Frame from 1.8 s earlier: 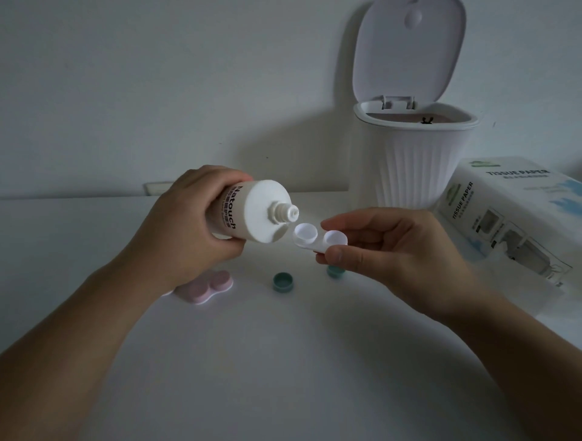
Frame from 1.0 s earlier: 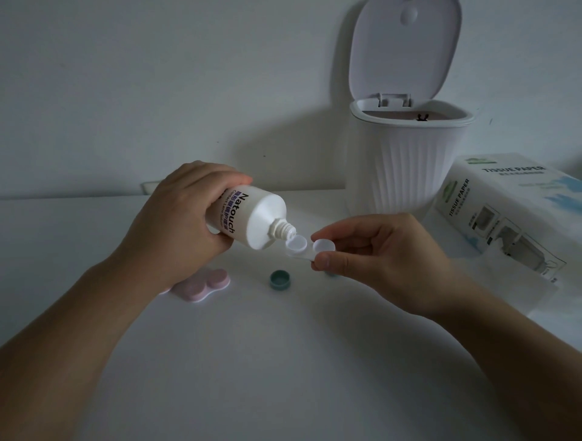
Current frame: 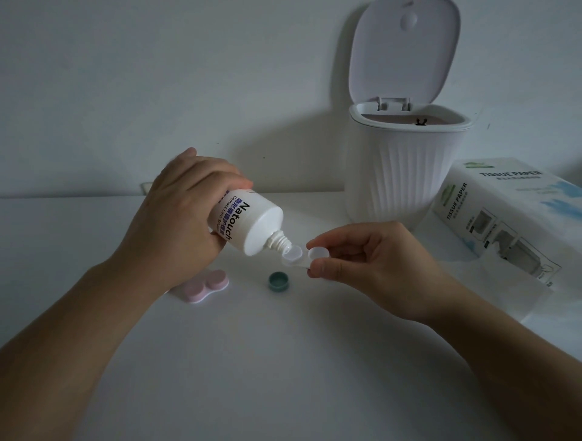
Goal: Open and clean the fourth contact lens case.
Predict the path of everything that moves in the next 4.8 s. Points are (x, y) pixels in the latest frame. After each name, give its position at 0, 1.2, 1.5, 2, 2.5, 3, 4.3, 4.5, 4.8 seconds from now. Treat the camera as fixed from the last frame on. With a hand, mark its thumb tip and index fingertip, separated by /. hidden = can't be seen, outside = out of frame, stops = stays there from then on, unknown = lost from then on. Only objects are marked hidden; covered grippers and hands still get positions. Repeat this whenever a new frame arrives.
white contact lens case base: (305, 256) (306, 255) (306, 254) (307, 252) (311, 245) (311, 252) (327, 309) (325, 312) (322, 310)
left hand: (215, 231)/(241, 189) (211, 226)/(243, 183) (211, 226)/(242, 182) (211, 227)/(241, 180) (215, 230)/(238, 178) (237, 232)/(236, 170) (242, 216)/(223, 185) (244, 216)/(227, 187) (242, 221)/(219, 172)
right hand: (311, 266)/(308, 251) (312, 263)/(307, 249) (312, 262)/(308, 247) (314, 261)/(310, 246) (319, 253)/(313, 240) (321, 261)/(311, 243) (338, 307)/(322, 273) (340, 316)/(348, 310) (327, 324)/(341, 320)

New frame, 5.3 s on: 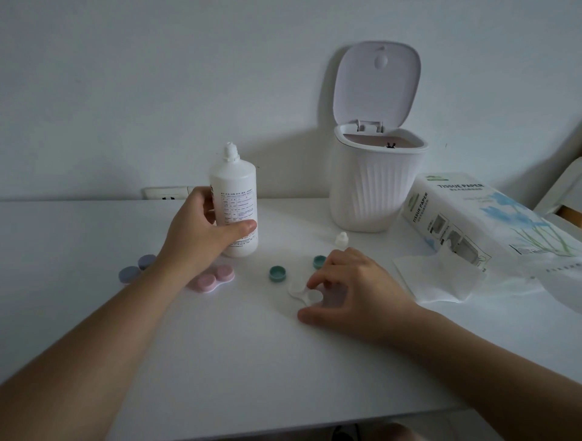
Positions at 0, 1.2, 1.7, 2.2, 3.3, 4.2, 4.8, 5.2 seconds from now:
white contact lens solution bottle: (236, 205) (247, 215) (250, 222) (249, 221) (251, 219) stops
white contact lens case base: (306, 294) (312, 252) (310, 256) stops
left hand: (252, 224)/(228, 195) (245, 240)/(250, 194) (230, 239)/(252, 200) (228, 235)/(251, 199) (227, 227)/(252, 197) stops
right hand: (301, 314)/(306, 288) (317, 260)/(313, 249) (315, 264)/(312, 252) stops

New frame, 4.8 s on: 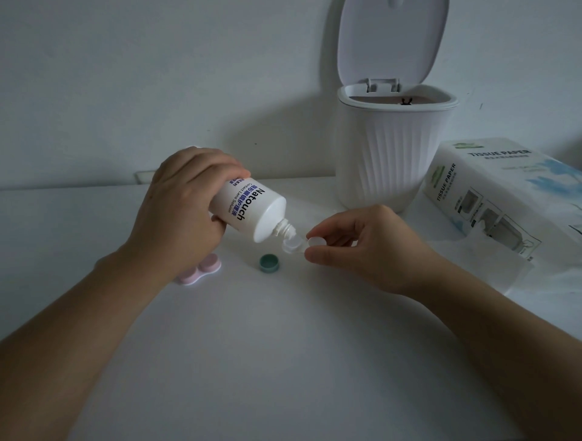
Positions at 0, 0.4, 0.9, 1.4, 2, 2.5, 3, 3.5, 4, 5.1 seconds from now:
white contact lens solution bottle: (236, 199) (237, 201) (236, 193) (211, 174) stops
white contact lens case base: (305, 245) (304, 245) (306, 240) (307, 241) (307, 240) (303, 245) (299, 246) (290, 242) stops
green lens case cap: hidden hidden hidden hidden hidden hidden hidden (323, 247) (332, 212) (306, 235)
left hand: (207, 212)/(237, 175) (209, 213)/(238, 177) (216, 216)/(232, 168) (233, 202)/(212, 169) (226, 185)/(169, 130) (294, 260)/(295, 215) (294, 258)/(289, 239) (284, 251)/(281, 238) stops
right hand: (308, 253)/(310, 244) (307, 251)/(309, 243) (311, 247)/(311, 241) (312, 248)/(309, 235) (313, 247)/(311, 234) (308, 252)/(309, 239) (304, 253)/(303, 238) (308, 256)/(317, 240) (326, 219)/(330, 216) (311, 246)/(296, 218)

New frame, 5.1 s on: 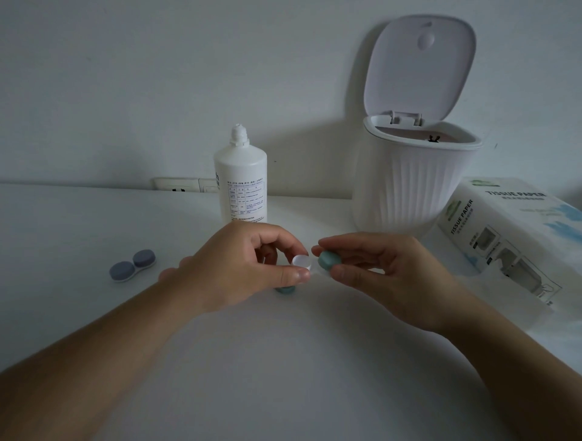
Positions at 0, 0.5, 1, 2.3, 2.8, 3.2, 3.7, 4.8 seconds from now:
white contact lens case base: (314, 265) (318, 269) (316, 266) (317, 268) (317, 270) (315, 268) (315, 270) (326, 269)
green lens case cap: (329, 260) (332, 269) (330, 265) (329, 266) (330, 270) (327, 267) (327, 268) (340, 267)
left hand: (308, 276)/(304, 261) (313, 279)/(310, 263) (312, 275)/(309, 259) (312, 277)/(307, 262) (312, 279)/(308, 263) (311, 277)/(306, 262) (312, 281)/(305, 264) (295, 241)/(305, 237)
right hand: (335, 272)/(319, 241) (326, 282)/(327, 260) (331, 278)/(327, 258) (318, 283)/(325, 262) (310, 291)/(312, 257) (323, 276)/(327, 264) (322, 279)/(319, 266) (336, 277)/(333, 266)

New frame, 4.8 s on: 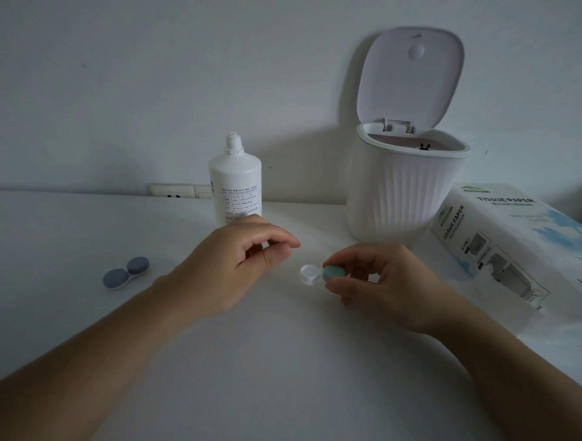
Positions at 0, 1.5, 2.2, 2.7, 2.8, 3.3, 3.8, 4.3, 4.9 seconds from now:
white contact lens case base: (320, 275) (315, 277) (314, 278) (313, 279) (313, 278) (312, 280) (310, 288) (307, 297) (307, 310)
green lens case cap: (334, 273) (328, 274) (327, 274) (326, 274) (326, 275) (325, 278) (323, 285) (320, 294) (318, 305)
green lens case cap: hidden (302, 272) (302, 273) (302, 274) (300, 274) (300, 277) (298, 284) (295, 293) (295, 305)
left hand: (289, 248)/(300, 244) (308, 287)/(303, 267) (312, 292)/(305, 262) (316, 295)/(302, 273) (313, 292)/(296, 278) (314, 290)/(300, 286) (311, 299)/(303, 288) (306, 308)/(301, 292) (307, 324)/(303, 295)
right hand: (330, 284)/(327, 273) (322, 286)/(318, 271) (322, 286)/(318, 271) (322, 286)/(318, 271) (322, 288)/(317, 273) (320, 291)/(316, 275) (319, 299)/(313, 281) (315, 307)/(312, 293) (313, 316)/(309, 298)

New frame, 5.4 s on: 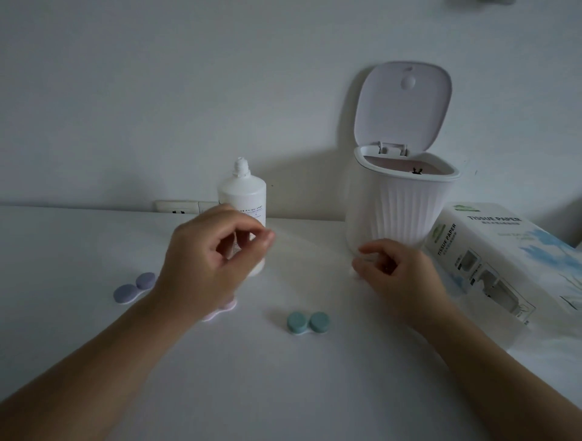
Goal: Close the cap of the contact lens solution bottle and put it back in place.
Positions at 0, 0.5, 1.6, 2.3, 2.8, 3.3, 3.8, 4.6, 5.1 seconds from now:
white contact lens solution bottle: (243, 214) (243, 214) (254, 235) (262, 241) (259, 240) (261, 242) (266, 246) (286, 249) (289, 227)
small white bottle cap: (356, 271) (355, 271) (344, 204) (317, 233) (320, 232) (321, 234) (330, 237) (343, 234) (350, 195)
left hand: (265, 234)/(260, 239) (249, 226)/(217, 184) (252, 263)/(255, 209) (250, 267)/(265, 215) (251, 266)/(263, 213) (255, 268)/(266, 212) (260, 273)/(273, 222) (275, 288)/(273, 234) (289, 270)/(269, 220)
right hand: (354, 261)/(360, 256) (351, 272)/(359, 279) (344, 215)/(343, 202) (323, 230)/(322, 252) (318, 235)/(321, 243) (347, 214)/(329, 254) (320, 234)/(326, 257) (344, 224)/(352, 256) (343, 216)/(328, 234)

